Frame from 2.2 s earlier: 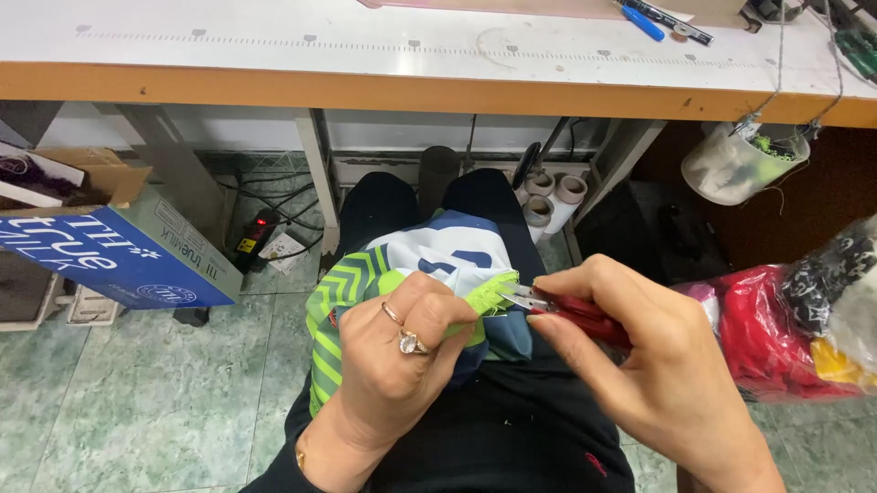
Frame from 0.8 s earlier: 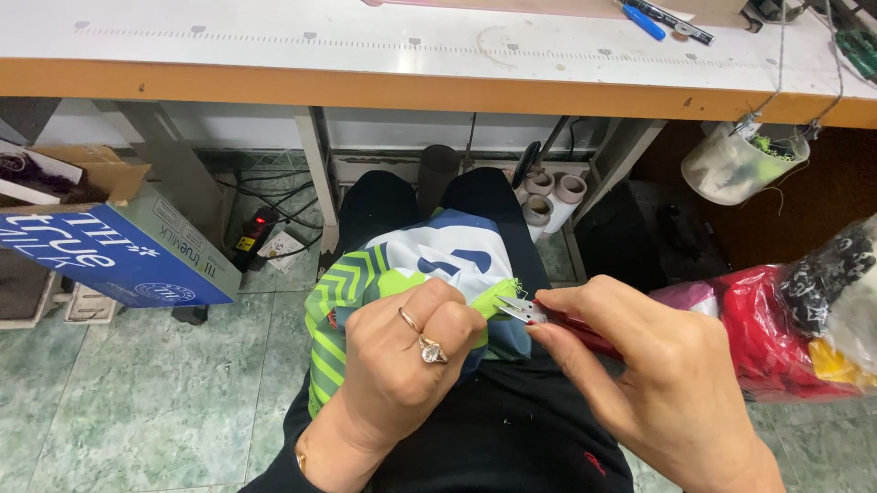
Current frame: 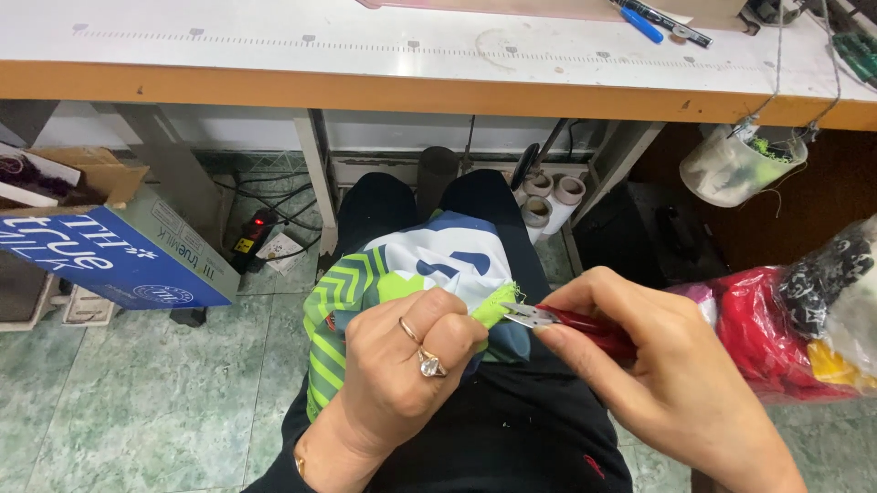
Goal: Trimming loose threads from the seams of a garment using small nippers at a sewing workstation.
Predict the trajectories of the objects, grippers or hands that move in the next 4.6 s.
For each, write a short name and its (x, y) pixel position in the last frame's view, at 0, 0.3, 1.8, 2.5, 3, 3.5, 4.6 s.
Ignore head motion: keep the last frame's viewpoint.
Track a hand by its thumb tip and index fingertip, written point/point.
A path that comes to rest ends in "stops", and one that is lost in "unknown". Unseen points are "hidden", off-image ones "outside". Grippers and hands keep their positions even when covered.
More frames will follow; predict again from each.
green, white and blue jersey: (418, 285) (418, 288) (416, 287) (432, 282) (400, 330) (438, 311) (418, 309)
red-handled thread nippers: (567, 325) (564, 328) (550, 308) (697, 216) (673, 129) (559, 241) (527, 271)
left hand: (466, 302)/(467, 340) (462, 304)/(471, 339) (479, 317)/(476, 346) (450, 308)/(439, 316) (364, 295)/(376, 287) (416, 262)/(435, 241) (431, 275)/(431, 315)
right hand: (543, 336)/(548, 327) (537, 340)/(550, 334) (503, 317)/(496, 309) (652, 207)/(652, 222) (637, 134)/(632, 132) (501, 254)/(485, 250) (481, 281)/(475, 236)

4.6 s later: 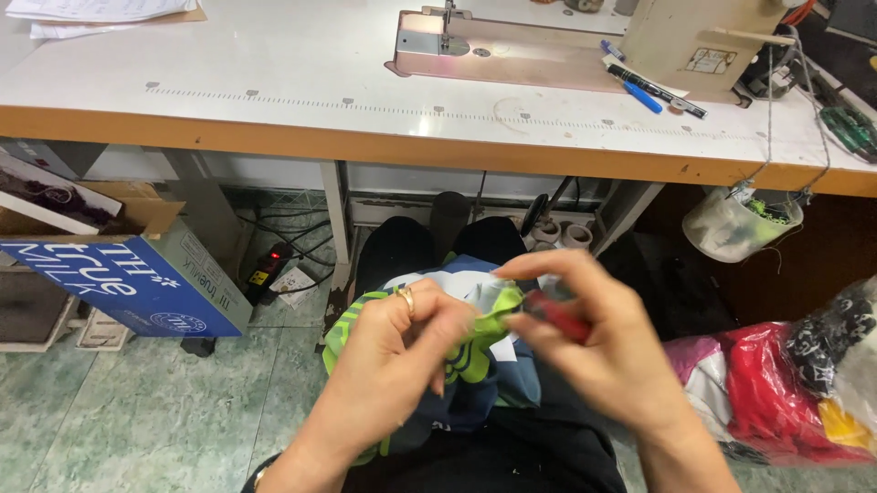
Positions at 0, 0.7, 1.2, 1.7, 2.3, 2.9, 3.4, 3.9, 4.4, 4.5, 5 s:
green, white and blue jersey: (452, 342) (448, 325) (438, 325) (436, 323) (443, 323) (451, 324) (450, 322) (448, 323) (444, 321) stops
red-handled thread nippers: (551, 312) (540, 360) (536, 352) (539, 349) (588, 316) (672, 283) (611, 296) (566, 358) (556, 356) stops
left hand: (465, 312)/(464, 349) (454, 309)/(446, 341) (463, 318)/(452, 350) (459, 319)/(452, 359) (471, 323)/(459, 354) (462, 322)/(453, 346) (478, 328)/(472, 340) (477, 324)/(469, 340) (484, 322)/(474, 353) (479, 323)/(472, 354) (484, 329)/(483, 358)
right hand: (509, 319)/(505, 279) (519, 371)/(510, 328) (510, 357)/(508, 323) (505, 358)/(507, 327) (536, 306)/(535, 316) (612, 266)/(611, 276) (572, 283)/(570, 302) (539, 366)/(542, 335) (527, 361)/(535, 331) (528, 361)/(534, 332) (523, 359)/(536, 354)

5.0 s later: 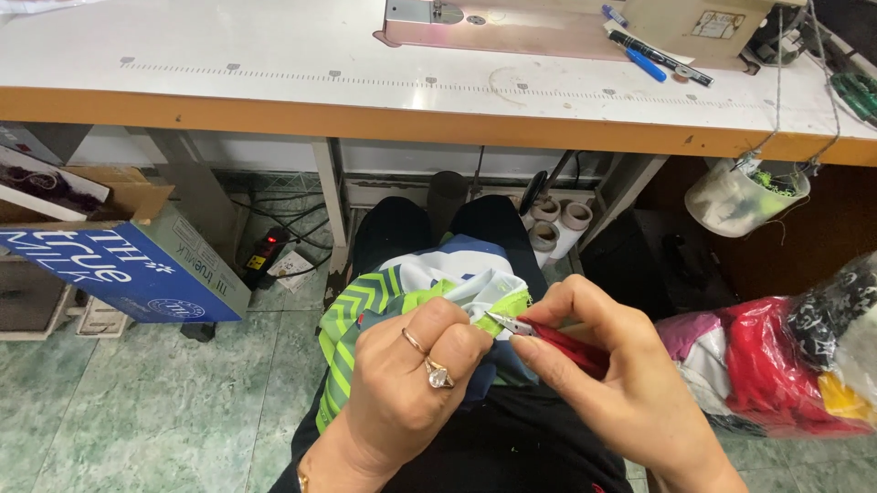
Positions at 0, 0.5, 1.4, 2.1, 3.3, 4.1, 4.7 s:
green, white and blue jersey: (436, 304) (435, 303) (435, 304) (436, 304) (444, 327) (450, 346) (492, 336)
red-handled thread nippers: (551, 338) (598, 294) (556, 346) (581, 325) (710, 306) (578, 216) (660, 276)
left hand: (478, 316)/(477, 345) (471, 318)/(467, 348) (469, 311)/(463, 344) (470, 311)/(464, 349) (376, 297)/(399, 275) (445, 321)/(437, 328) (473, 332)/(486, 323)
right hand: (519, 345)/(534, 339) (546, 288)/(545, 303) (528, 356)/(536, 330) (543, 323)/(544, 318) (660, 317)/(679, 335) (511, 249)/(501, 248) (620, 290)/(609, 311)

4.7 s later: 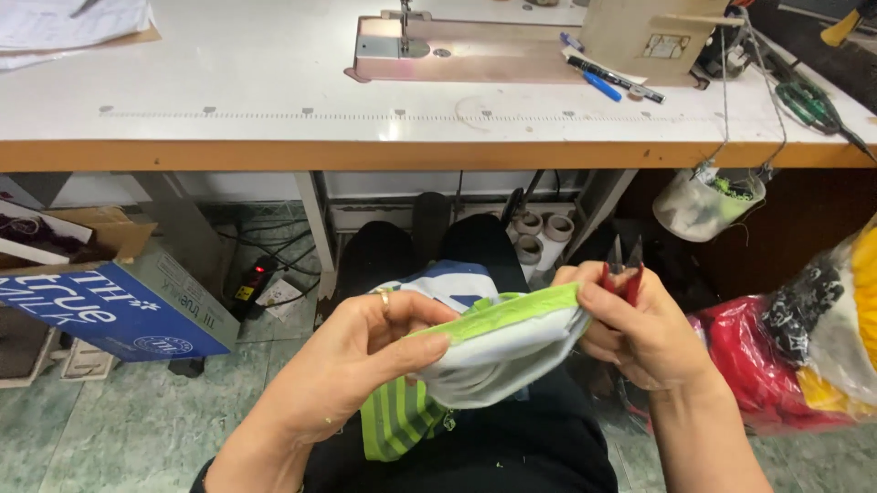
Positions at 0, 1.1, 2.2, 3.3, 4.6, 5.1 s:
green, white and blue jersey: (466, 342) (437, 338) (444, 340) (433, 324) (454, 337) (450, 341)
red-handled thread nippers: (622, 277) (549, 346) (772, 232) (548, 340) (668, 293) (596, 306)
left hand: (444, 340)/(460, 331) (457, 322)/(419, 372) (441, 325)/(456, 345) (458, 359)/(471, 352) (447, 338)/(477, 308) (484, 342)/(457, 383)
right hand: (585, 292)/(577, 313) (524, 360)/(524, 327) (707, 240)/(693, 266) (500, 345)/(488, 342) (615, 323)/(611, 324) (548, 316)/(557, 342)

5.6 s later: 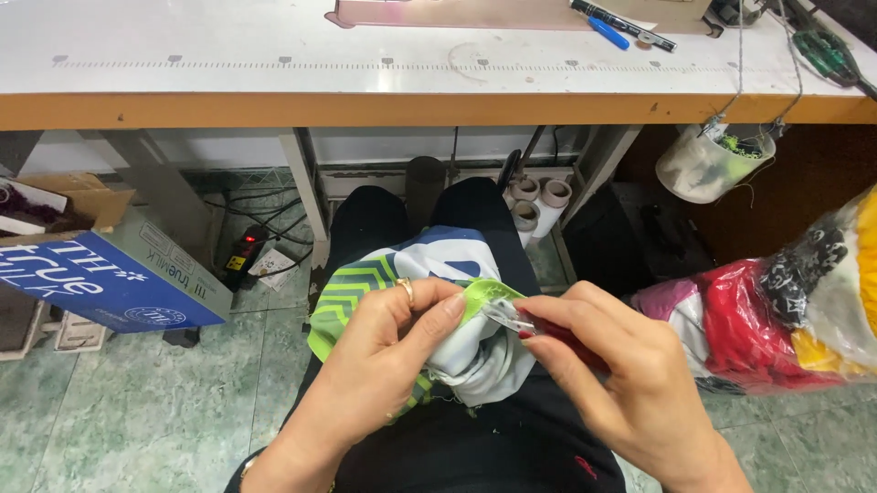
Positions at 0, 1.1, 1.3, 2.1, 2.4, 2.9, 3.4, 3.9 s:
red-handled thread nippers: (544, 330) (545, 331) (554, 327) (677, 250) (563, 321) (541, 341) stops
left hand: (465, 301)/(487, 325) (471, 308)/(494, 330) (472, 309)/(492, 333) (444, 316)/(443, 343) (459, 312)/(466, 331) (458, 316)/(470, 330) (461, 316)/(471, 336) (465, 313)/(463, 353)
right hand: (531, 340)/(518, 307) (526, 338)/(525, 310) (539, 337)/(530, 311) (631, 246)/(622, 270) (541, 328)/(530, 308) (521, 354)/(521, 324) stops

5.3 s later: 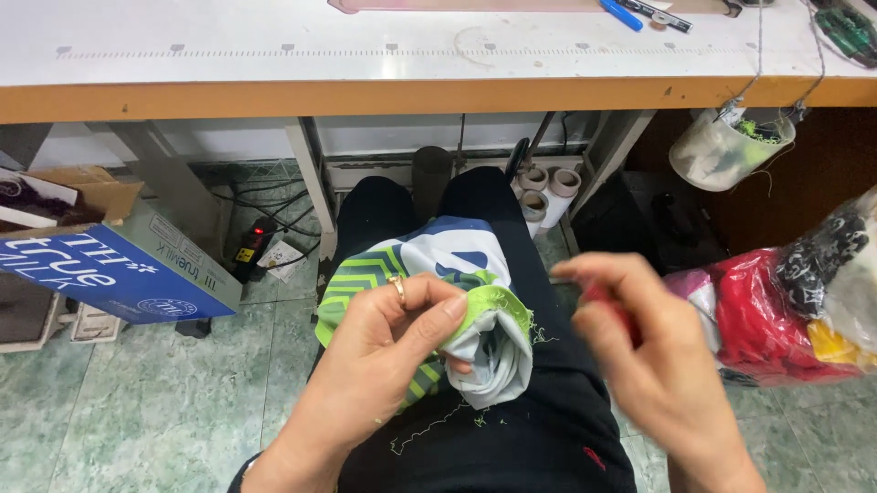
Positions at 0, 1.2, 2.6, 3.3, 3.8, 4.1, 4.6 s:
red-handled thread nippers: (606, 304) (552, 335) (552, 331) (552, 330) (557, 328) (553, 330) (569, 309)
left hand: (465, 305)/(477, 327) (469, 304)/(487, 316) (472, 306)/(488, 322) (475, 314)/(491, 328) (485, 318)/(493, 332) (481, 317)/(487, 344) (493, 322)/(491, 349)
right hand: (586, 306)/(558, 274) (530, 339)/(525, 304) (533, 338)/(533, 313) (529, 335)/(524, 313) (533, 331)/(528, 320) (532, 338)/(528, 323) (566, 313)/(557, 318)

